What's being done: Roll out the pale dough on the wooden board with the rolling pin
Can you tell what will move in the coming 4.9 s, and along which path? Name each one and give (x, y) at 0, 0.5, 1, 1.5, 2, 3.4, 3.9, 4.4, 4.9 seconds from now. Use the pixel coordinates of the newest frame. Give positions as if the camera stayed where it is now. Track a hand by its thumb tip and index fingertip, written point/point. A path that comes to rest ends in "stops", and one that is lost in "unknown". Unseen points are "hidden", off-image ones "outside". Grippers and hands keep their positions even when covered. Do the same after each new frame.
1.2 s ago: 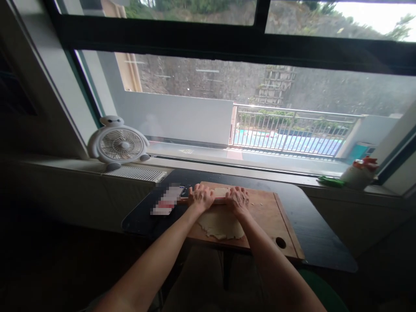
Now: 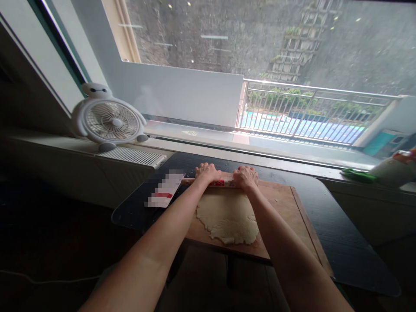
wooden rolling pin with red and white label: (220, 183) (222, 189) (222, 211) (220, 221) (222, 221) (226, 215) (225, 214) (229, 206) (230, 207)
left hand: (220, 171)/(214, 169) (222, 178)/(219, 180) (210, 216)/(218, 202) (206, 227)/(216, 214) (213, 228)/(221, 215) (226, 204)/(223, 204) (211, 205)/(206, 209) (212, 197)/(209, 200) (214, 197)/(211, 202)
right hand: (237, 170)/(239, 171) (240, 181)/(239, 184) (250, 215)/(245, 211) (249, 227)/(244, 214) (252, 226)/(248, 226) (255, 206)/(256, 213) (254, 202)/(255, 208) (256, 200)/(255, 206) (255, 195)/(255, 203)

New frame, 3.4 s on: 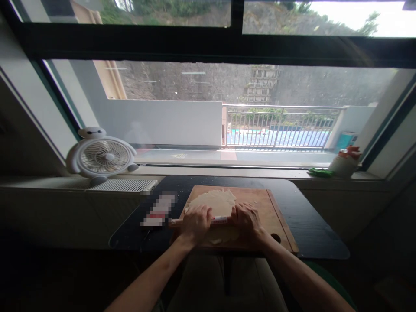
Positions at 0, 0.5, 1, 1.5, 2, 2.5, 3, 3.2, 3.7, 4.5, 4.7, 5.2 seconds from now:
wooden rolling pin with red and white label: (213, 221) (212, 220) (215, 213) (216, 215) (216, 219) (215, 224) (216, 218) (216, 221) (216, 210) (216, 217) stops
left hand: (211, 211)/(210, 213) (199, 214)/(195, 219) (199, 207)/(198, 212) (202, 207)/(200, 213) (203, 212)/(201, 217) (204, 212)/(201, 217) (204, 211)/(201, 216) (204, 211)/(201, 218) (204, 203)/(202, 208) (204, 207)/(200, 214) stops
right hand: (236, 209)/(237, 215) (235, 206)/(236, 211) (236, 204)/(236, 209) (235, 200)/(237, 207) (235, 202)/(238, 209) (235, 204)/(238, 212) (236, 204)/(238, 211) (236, 205)/(239, 214) (236, 194)/(238, 201) (237, 200)/(240, 208) stops

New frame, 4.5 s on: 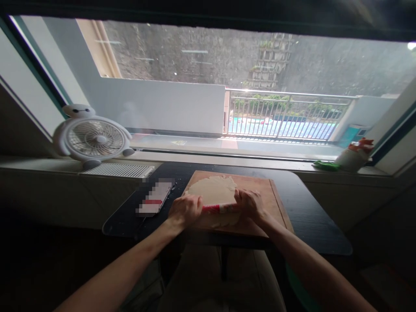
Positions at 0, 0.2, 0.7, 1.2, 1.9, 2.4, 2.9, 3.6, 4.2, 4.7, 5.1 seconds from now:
wooden rolling pin with red and white label: (215, 209) (215, 208) (217, 209) (216, 198) (216, 178) (215, 177) (215, 189) (215, 188) (219, 187) (218, 185) (218, 190)
left hand: (202, 199)/(198, 205) (202, 198)/(198, 205) (204, 196)/(200, 203) (205, 187)/(202, 193) (205, 173)/(203, 178) (204, 167)/(200, 170) unknown
right hand: (238, 193)/(240, 201) (238, 193)/(240, 200) (238, 192)/(241, 199) (236, 186)/(238, 191) (232, 172)/(234, 178) (229, 169)/(232, 175) (233, 178)/(234, 183) (229, 179)/(229, 187) (230, 179)/(234, 186) (225, 191)/(228, 179) (229, 194)/(232, 190)

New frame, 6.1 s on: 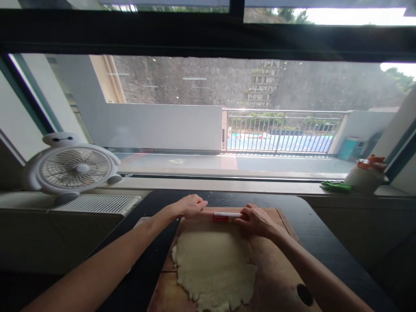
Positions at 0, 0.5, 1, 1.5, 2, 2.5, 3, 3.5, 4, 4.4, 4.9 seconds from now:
wooden rolling pin with red and white label: (222, 217) (223, 212) (223, 210) (222, 211) (221, 211) (221, 208) (221, 209) (216, 230) (209, 238) (208, 244) (215, 239)
left hand: (209, 203)/(202, 214) (206, 199)/(204, 205) (212, 203)/(210, 208) (213, 203)/(213, 205) (213, 202)/(212, 204) (213, 200)/(212, 203) (214, 199)/(212, 203) (195, 237)/(201, 225) (197, 227)/(198, 219) (199, 240)/(198, 224) (201, 234)/(201, 223)
right hand: (238, 218)/(244, 220) (240, 198)/(241, 207) (239, 198)/(240, 206) (238, 198)/(240, 206) (238, 196)/(239, 204) (236, 194)/(237, 202) (235, 194)/(237, 203) (226, 220)/(230, 228) (209, 219)/(216, 227) (213, 228)/(217, 233) (225, 228)/(227, 233)

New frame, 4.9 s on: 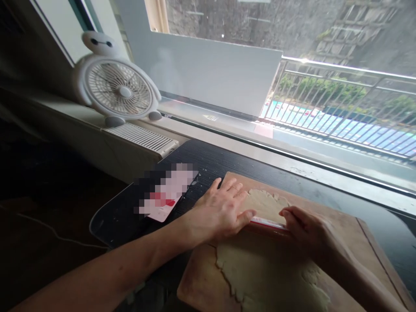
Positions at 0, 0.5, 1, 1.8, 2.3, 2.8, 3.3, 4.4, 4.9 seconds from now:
wooden rolling pin with red and white label: (266, 225) (267, 226) (267, 232) (266, 230) (266, 223) (267, 215) (264, 203) (265, 193) (266, 197)
left hand: (254, 215)/(248, 196) (248, 202)/(249, 190) (251, 200)/(251, 189) (253, 198)/(252, 187) (254, 196)/(252, 184) (252, 186)/(250, 183) (252, 177)/(245, 181) (258, 174)/(252, 173) (259, 176)/(252, 171)
right hand: (283, 217)/(280, 222) (297, 219)/(293, 222) (294, 225)/(301, 240) (296, 224)/(288, 220) (297, 222)/(287, 213) (298, 211)/(289, 206) (298, 197)/(292, 193) (300, 188)/(292, 184) (301, 193)/(292, 187)

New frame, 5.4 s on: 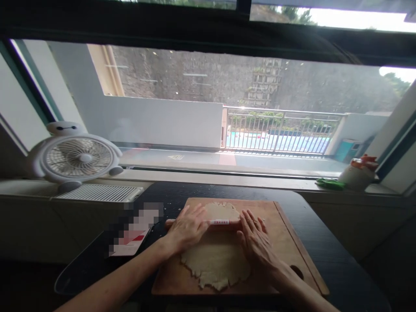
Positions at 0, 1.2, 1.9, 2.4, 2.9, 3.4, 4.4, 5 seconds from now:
wooden rolling pin with red and white label: (217, 224) (215, 207) (211, 217) (211, 218) (205, 221) (205, 236) (204, 236) (211, 218)
left hand: (208, 220)/(209, 210) (218, 192)/(215, 188) (213, 207)/(212, 200) (213, 214)/(213, 204) (199, 207)/(201, 200) (202, 234)/(205, 220) (205, 239)/(207, 222) (212, 197)/(209, 193)
right hand: (240, 229)/(239, 213) (233, 199)/(236, 200) (228, 220)/(231, 207) (228, 232)/(228, 216) (217, 205)/(216, 204) (220, 233)/(218, 220) (220, 238)/(219, 227) (228, 201)/(229, 203)

